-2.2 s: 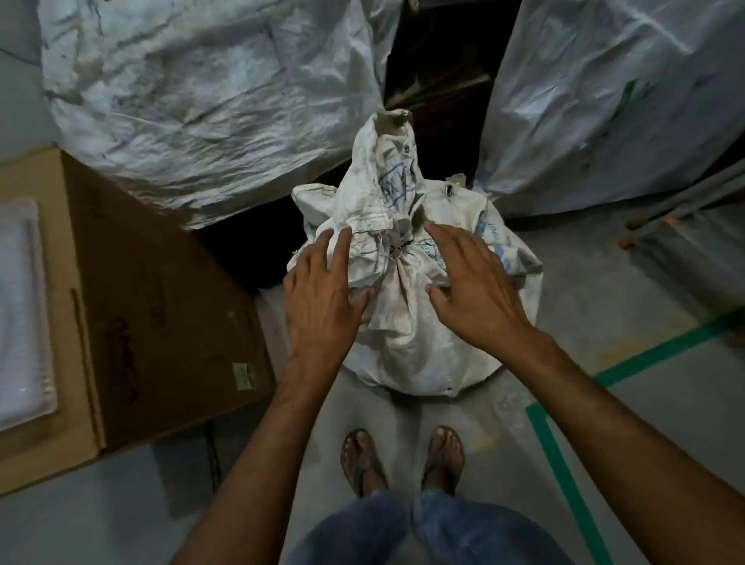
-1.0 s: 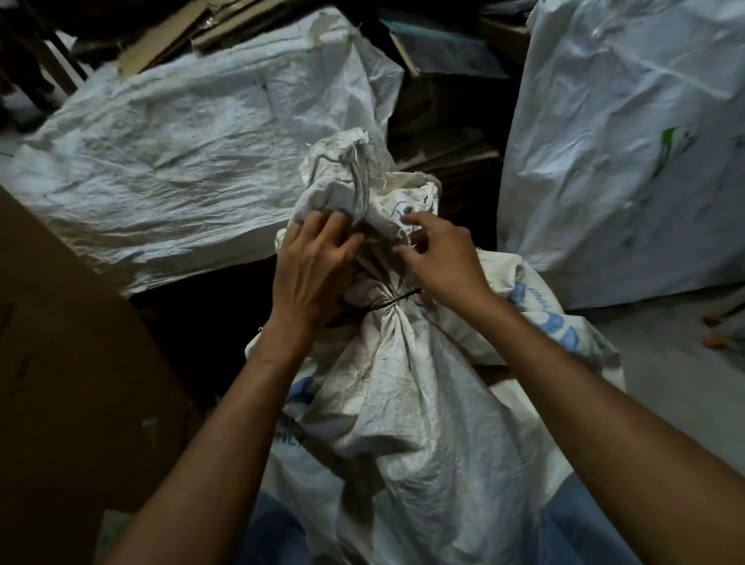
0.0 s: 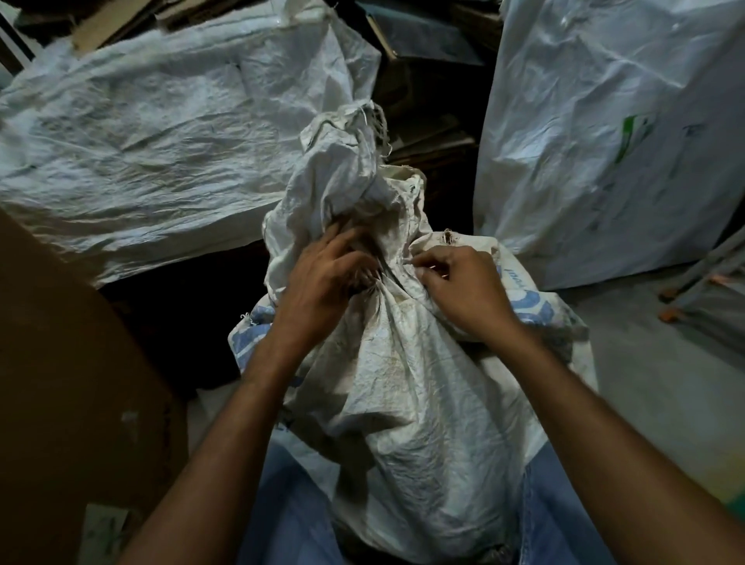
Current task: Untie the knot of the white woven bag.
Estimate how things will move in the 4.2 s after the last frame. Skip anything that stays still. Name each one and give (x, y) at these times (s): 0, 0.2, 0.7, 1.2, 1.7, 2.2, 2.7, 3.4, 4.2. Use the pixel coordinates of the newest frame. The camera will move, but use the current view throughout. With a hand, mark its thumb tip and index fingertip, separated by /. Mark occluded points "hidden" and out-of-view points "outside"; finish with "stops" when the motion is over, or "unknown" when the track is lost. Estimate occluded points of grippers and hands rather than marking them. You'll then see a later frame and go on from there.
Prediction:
white woven bag with blue print: (413, 373) (413, 375) (403, 381) (410, 379) (413, 374) (404, 375) (403, 377) (399, 389) (400, 379)
thin black tie cord: hidden hidden hidden (381, 259) (384, 248) (373, 239) (358, 245) (358, 251) (381, 245)
left hand: (362, 290)/(374, 271) (353, 293)/(357, 280) (368, 281)/(366, 268) (369, 259)/(377, 239) (371, 232)/(377, 205) (367, 224)/(376, 205) (349, 240)/(353, 211) (345, 240)/(351, 221) (345, 271)/(363, 238)
right hand: (419, 267)/(412, 259) (409, 265)/(406, 249) (394, 272)/(394, 261) (390, 270)/(393, 247) (393, 266)/(400, 243) (391, 273)/(398, 243) (386, 265)/(406, 234) (365, 262)/(366, 247) (374, 235)/(379, 248)

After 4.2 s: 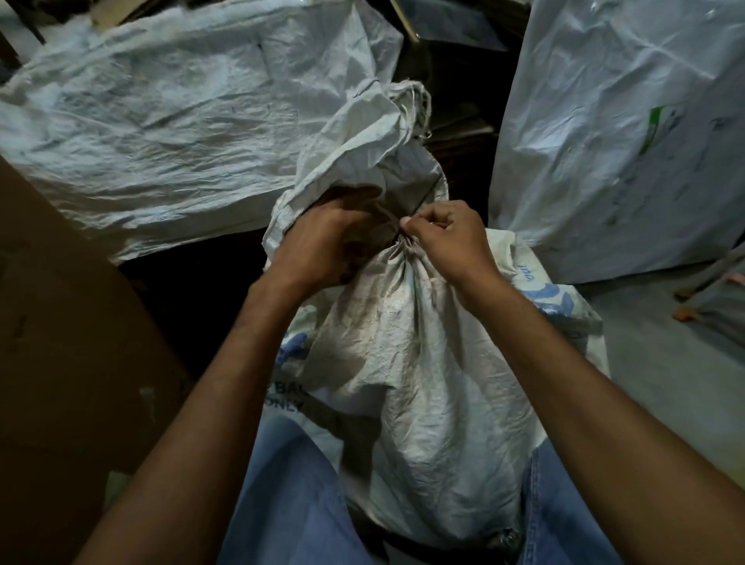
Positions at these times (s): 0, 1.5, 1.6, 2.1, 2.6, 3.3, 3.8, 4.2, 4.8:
white woven bag with blue print: (419, 361) (444, 345) (443, 346) (439, 347) (452, 337) (443, 325) (444, 333) (450, 336) (456, 340)
thin black tie cord: (404, 228) (479, 217) (480, 215) (471, 214) (519, 175) (500, 175) (479, 161) (469, 166) (469, 104)
left hand: (366, 254)/(384, 221) (455, 155)/(467, 161) (452, 183)/(464, 183) (473, 230)/(456, 197) (483, 171)/(474, 162) (459, 142)/(440, 143) (462, 218)/(456, 210) (487, 252)/(490, 238) (529, 271)/(510, 211)
right hand: (397, 218)/(402, 231) (490, 208)/(498, 201) (486, 206)/(495, 201) (476, 198)/(471, 197) (524, 182)/(515, 176) (559, 153)/(548, 149) (502, 143)/(497, 139) (479, 113)/(469, 122) (474, 99)/(465, 104)

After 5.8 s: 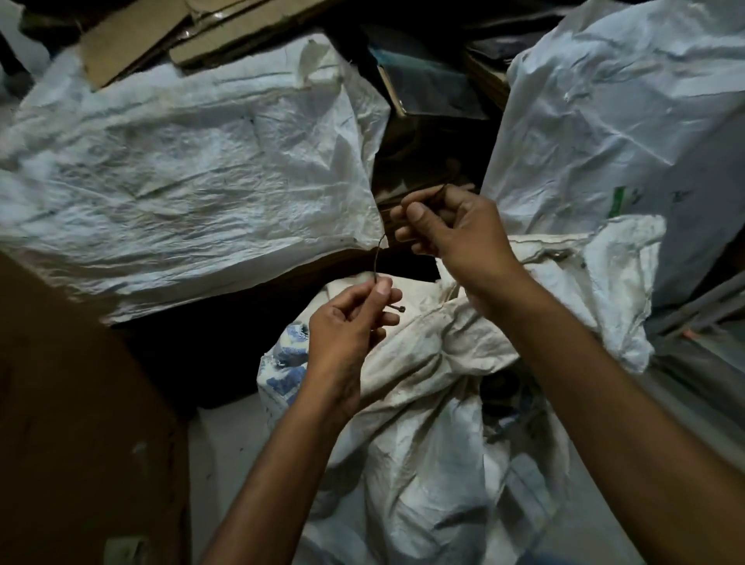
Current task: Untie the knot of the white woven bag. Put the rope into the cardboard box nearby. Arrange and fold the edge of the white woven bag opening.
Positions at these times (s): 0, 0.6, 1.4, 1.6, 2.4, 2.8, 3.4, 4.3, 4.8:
thin black tie cord: (381, 245) (269, 34) hidden outside outside stops
right hand: (415, 210)/(407, 206) outside unknown

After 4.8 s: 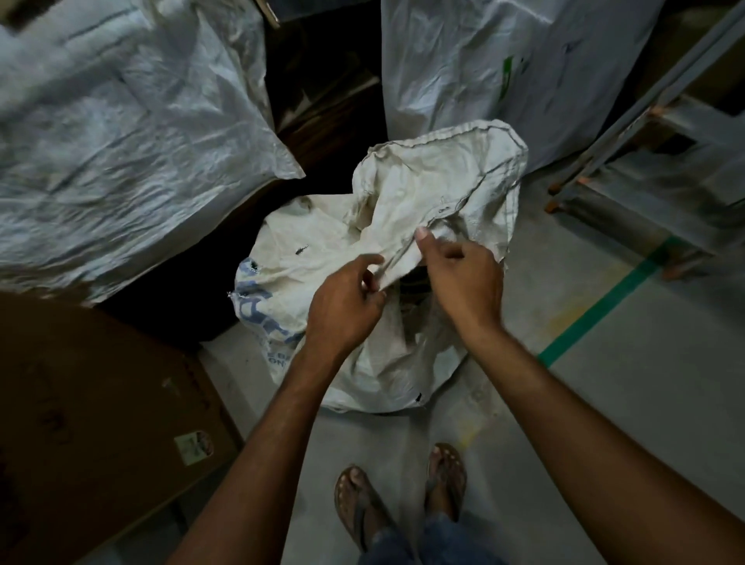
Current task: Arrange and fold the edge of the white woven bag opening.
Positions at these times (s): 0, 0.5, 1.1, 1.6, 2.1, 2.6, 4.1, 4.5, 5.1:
white woven bag with blue print: (378, 280) (376, 288) (395, 269) (383, 312) (382, 328) (390, 329) (391, 317) (389, 314) (396, 311)
left hand: (380, 293)/(384, 260) (373, 274)/(375, 243) (413, 381)/(433, 415) (370, 533)/(402, 481) (411, 421)/(426, 402) (380, 446)/(445, 457) (313, 491)/(338, 405) (309, 543)/(332, 517) (292, 559)/(331, 470)
right hand: (422, 229)/(430, 264) (399, 251)/(402, 260) (498, 295)/(482, 282) (464, 515)/(433, 477) (485, 481)/(458, 447) (499, 446)/(490, 432) (469, 540)/(403, 489) (468, 564)/(435, 508) (485, 455)/(479, 458)

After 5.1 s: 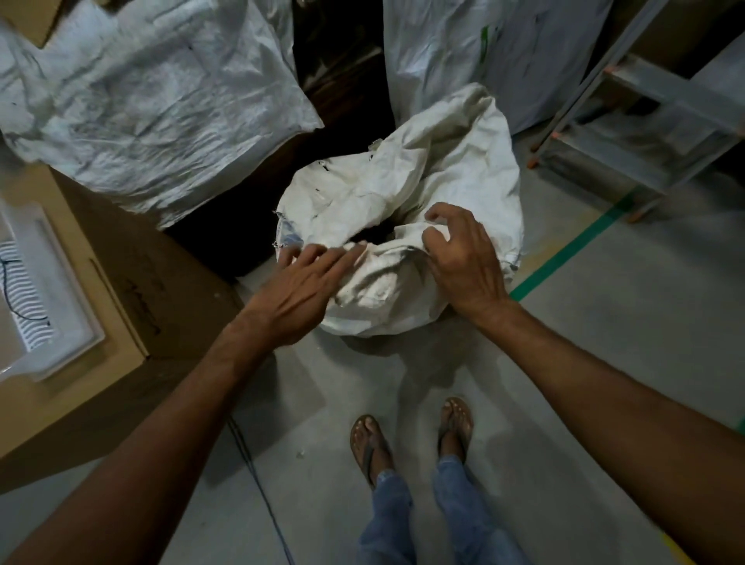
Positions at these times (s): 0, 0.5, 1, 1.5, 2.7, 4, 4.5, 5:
white woven bag with blue print: (396, 227) (392, 236) (392, 233) (396, 230) (402, 238) (383, 215) (378, 238) (384, 259)
left hand: (335, 291)/(355, 242) (361, 319)/(351, 292) (329, 291)/(337, 273) (373, 299)/(372, 261) (383, 346)/(372, 309) (306, 245)/(322, 220) (355, 224)/(356, 209) (362, 258)/(355, 226)
right hand: (440, 239)/(436, 240) (438, 307)/(425, 303) (412, 311)/(406, 273) (427, 265)/(425, 265) (417, 308)/(400, 295) (376, 245)/(369, 223) (380, 234)/(374, 211) (388, 223)/(387, 224)

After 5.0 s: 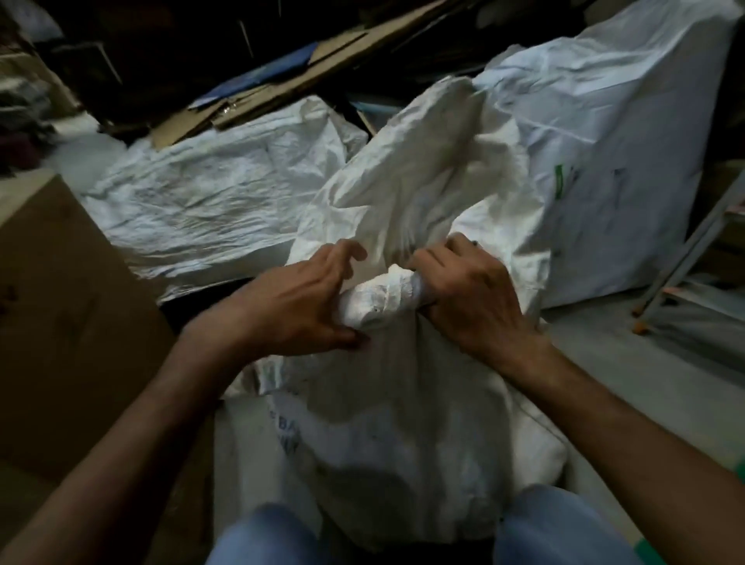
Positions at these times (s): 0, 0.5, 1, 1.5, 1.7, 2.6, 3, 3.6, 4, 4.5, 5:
white woven bag with blue print: (413, 338) (424, 352) (423, 359) (402, 337) (406, 331) (413, 343) (412, 338) (417, 347) (422, 343) (404, 325) (430, 319)
left hand: (371, 321)/(370, 262) (375, 340)/(396, 331) (323, 338)/(306, 320) (282, 260)/(286, 260) (282, 256)/(286, 247) (299, 257)/(313, 244) (330, 266)/(321, 215) (318, 248)/(322, 273) (363, 251)/(356, 222) (345, 203)/(343, 234) (431, 203)/(430, 196)
right hand: (429, 280)/(427, 277) (433, 344)/(405, 324) (356, 293)/(330, 271) (325, 217)/(313, 204) (327, 251)/(316, 203) (327, 268)/(327, 227) (346, 247)/(345, 224) (360, 261)/(372, 229) (364, 229)/(375, 224) (415, 233)/(427, 225) (440, 204)/(470, 184)

